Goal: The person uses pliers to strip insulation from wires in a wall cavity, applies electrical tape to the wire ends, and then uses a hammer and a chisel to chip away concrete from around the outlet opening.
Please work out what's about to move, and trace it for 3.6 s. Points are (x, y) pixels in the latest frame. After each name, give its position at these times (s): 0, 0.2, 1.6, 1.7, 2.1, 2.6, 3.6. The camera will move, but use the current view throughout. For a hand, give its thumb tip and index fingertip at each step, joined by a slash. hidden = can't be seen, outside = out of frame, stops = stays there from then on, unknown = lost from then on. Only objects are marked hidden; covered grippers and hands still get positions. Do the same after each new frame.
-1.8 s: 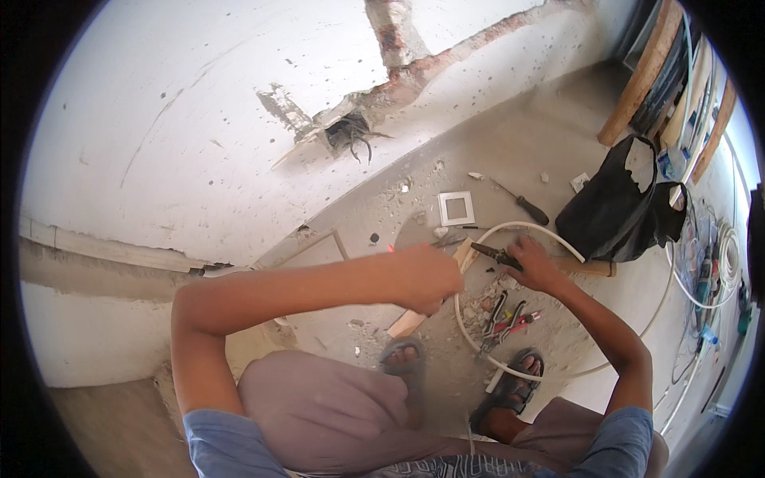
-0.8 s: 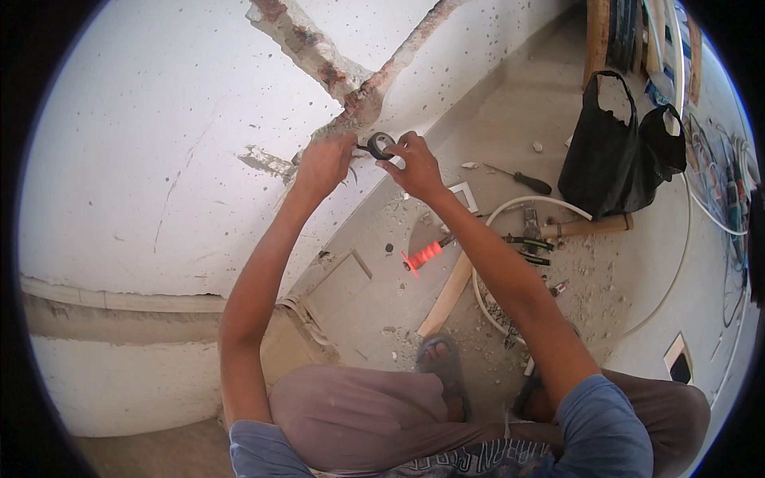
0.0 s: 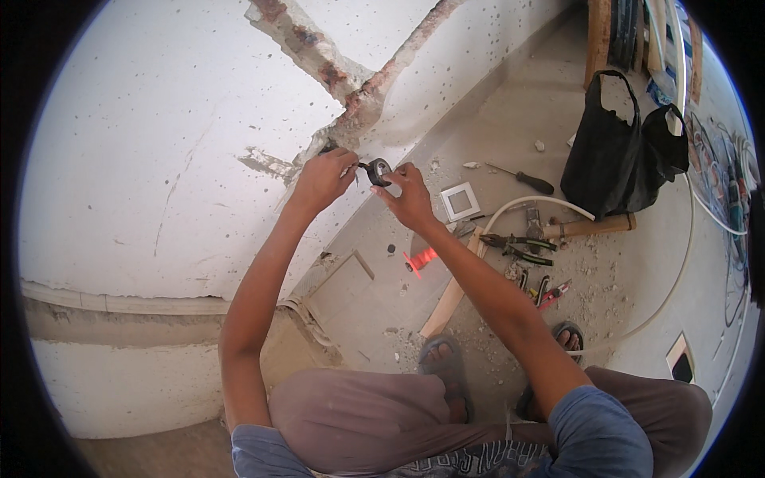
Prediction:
roll of black electrical tape: (378, 172) (376, 175) (383, 178) (379, 177) (378, 139) (379, 152) (373, 178)
right hand: (374, 191)/(384, 178) (372, 195)/(381, 182) (369, 184)/(379, 179) (371, 186)/(381, 186) (383, 150)/(377, 143) (388, 156)/(379, 143) (395, 173)/(389, 174)

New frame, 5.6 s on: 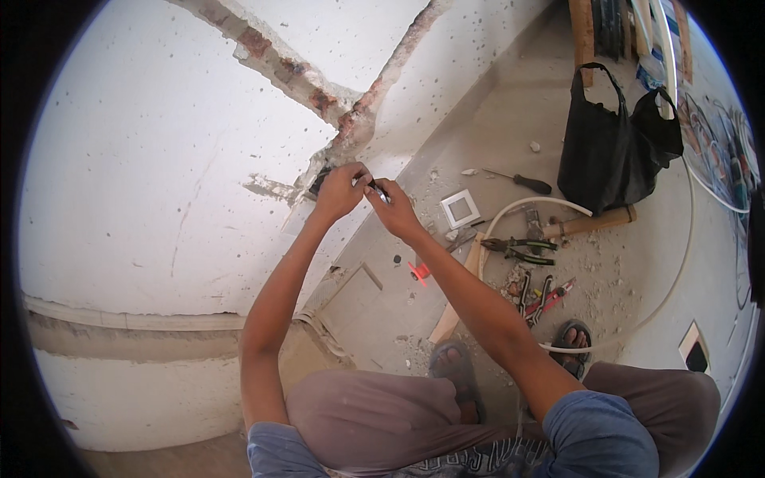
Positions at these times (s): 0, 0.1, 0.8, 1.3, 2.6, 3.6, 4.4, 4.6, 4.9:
roll of black electrical tape: (379, 191) (376, 191) (382, 186) hidden hidden hidden (490, 281) stops
chisel with orange grip: (422, 271) (422, 271) (422, 271) (422, 271) (422, 271) (422, 271) (422, 271) (445, 253) (417, 277)
left hand: (366, 180)/(366, 177) (365, 180)/(365, 177) (369, 166)/(367, 168) (297, 116)/(313, 117) (413, 436)/(440, 411) (433, 430)/(450, 396) (419, 255)/(419, 245) (437, 266)/(437, 257) (421, 286)/(419, 284)
right hand: (367, 190)/(371, 187) (367, 187)/(370, 186) (369, 190)/(374, 195) (451, 290)/(454, 278) (350, 172)/(354, 170) (370, 185)/(366, 176) (499, 247)/(502, 241) (477, 309)/(476, 302) (525, 226)/(529, 225)

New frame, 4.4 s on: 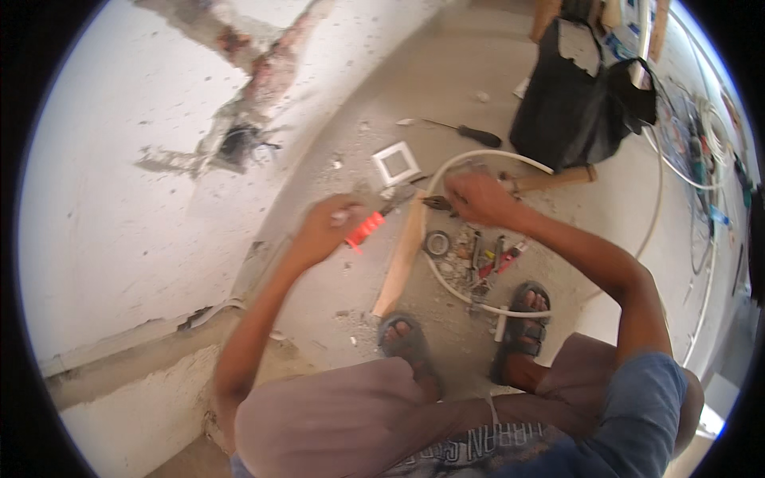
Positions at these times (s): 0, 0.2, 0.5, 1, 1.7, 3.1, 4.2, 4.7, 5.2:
chisel with orange grip: (369, 225) (388, 214) (357, 244) (368, 229) (326, 122) (333, 85) (343, 77) (313, 154) (343, 235)
wooden-handled hammer: (544, 180) (544, 180) (544, 180) (542, 198) (564, 134) (520, 142) (465, 151) (457, 181) (452, 181)
left hand: (360, 219)/(359, 207) (378, 229)/(378, 218) (362, 252)/(360, 250) (368, 216)/(381, 220) (317, 104)/(329, 108) (312, 79)/(335, 67) (340, 62)/(356, 67) (312, 135)/(327, 141) (360, 218)/(370, 228)
right hand: (451, 206)/(454, 200) (430, 277)/(428, 268) (482, 183)/(485, 182) (529, 204)/(527, 187) (572, 113)/(545, 107) (497, 130)/(498, 108) (459, 154)/(453, 147) (455, 176)/(448, 175) (446, 180)/(448, 166)

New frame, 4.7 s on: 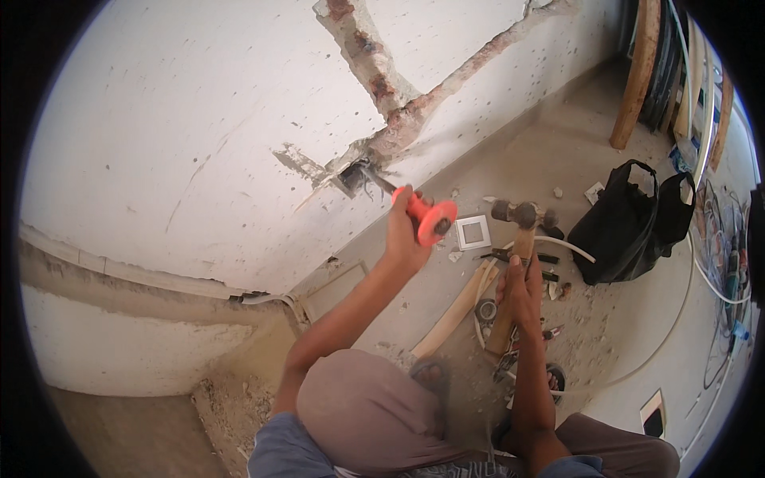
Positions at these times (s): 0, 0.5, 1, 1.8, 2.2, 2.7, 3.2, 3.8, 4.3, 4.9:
chisel with orange grip: (417, 208) (425, 277) (357, 224) (362, 212) (353, 214) (359, 208) (413, 237) (414, 303) (388, 316) (445, 246)
wooden-handled hammer: (518, 261) (514, 259) (473, 272) (383, 306) (390, 300) (372, 306) (496, 266) (480, 278) (455, 304) (530, 279)
left hand: (416, 191)/(426, 199) (437, 269)/(441, 278) (344, 208)/(371, 210) (350, 189)/(372, 190) (344, 196)/(368, 197) (346, 188)/(369, 189) (409, 224)/(429, 233) (419, 296)/(424, 302) (397, 315)/(395, 317) (453, 232)/(454, 239)
right hand: (517, 256)/(510, 254) (508, 257)/(512, 246) (464, 291)/(471, 272) (378, 316)/(397, 290) (384, 320)/(410, 299) (369, 320)/(392, 294) (481, 277)/(470, 266) (474, 272)/(470, 265) (443, 298)/(454, 285) (539, 268)/(523, 265)

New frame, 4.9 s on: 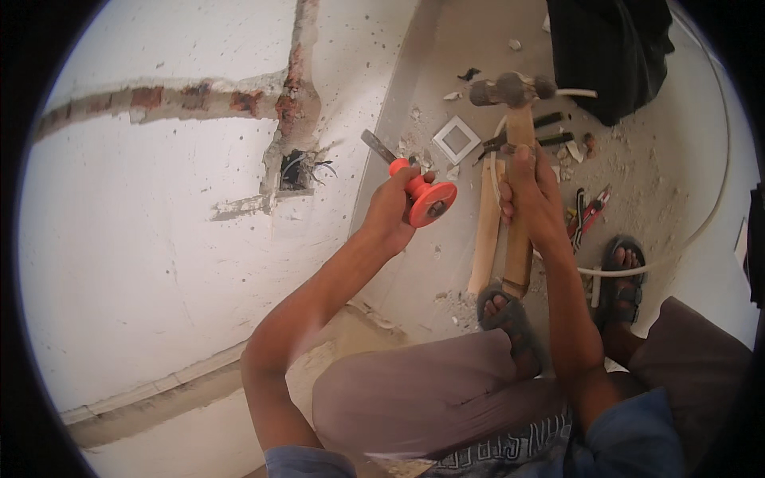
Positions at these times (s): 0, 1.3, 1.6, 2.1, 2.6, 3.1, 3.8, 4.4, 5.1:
chisel with orange grip: (412, 183) (307, 173) (306, 172) (299, 174) (324, 171) (333, 140) (339, 128) (326, 143) (317, 156)
wooden-handled hammer: (520, 161) (501, 327) (421, 267) (484, 322) (443, 272) (685, 263) (427, 174) (569, 243) (407, 207)
left hand: (410, 164)/(418, 170) (273, 157)/(291, 150) (279, 156)/(291, 149) (270, 158)/(284, 155) (296, 153)/(310, 153) (304, 128)/(322, 124) (309, 116)/(325, 116) (303, 131)/(315, 123) (290, 132)/(297, 128)
right hand: (516, 146)/(507, 149) (442, 305)/(430, 273) (415, 290)/(415, 257) (425, 315)/(422, 283) (434, 293)/(422, 251) (673, 314)/(589, 209) (427, 207)/(441, 208) (467, 273)/(467, 249) (401, 242)/(409, 228)

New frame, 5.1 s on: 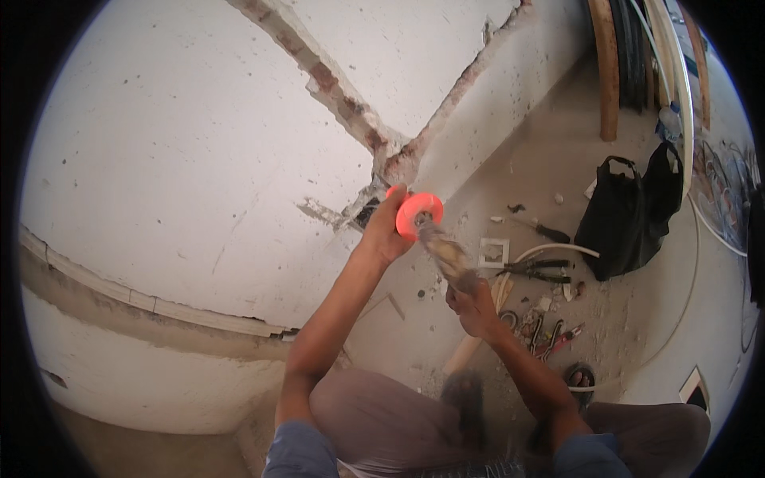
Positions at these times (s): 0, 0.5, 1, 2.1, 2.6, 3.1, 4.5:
chisel with orange grip: (410, 208) (396, 209) (455, 238) (449, 217) (444, 214) (446, 213) (443, 205)
wooden-handled hammer: (457, 275) (465, 317) (513, 256) (539, 266) (477, 275) (513, 275) (550, 275)
left hand: (401, 179)/(409, 180) (385, 186)/(394, 187) (454, 216)/(457, 221) (446, 203)/(457, 212) (441, 200)/(449, 206) (441, 197)/(449, 203) (431, 191)/(448, 192)
right hand: (444, 295)/(448, 290) (445, 308)/(439, 294) (512, 268)/(503, 269) (557, 273)/(527, 265) (488, 279)/(464, 283) (526, 280)/(501, 287) (525, 266)/(501, 279)

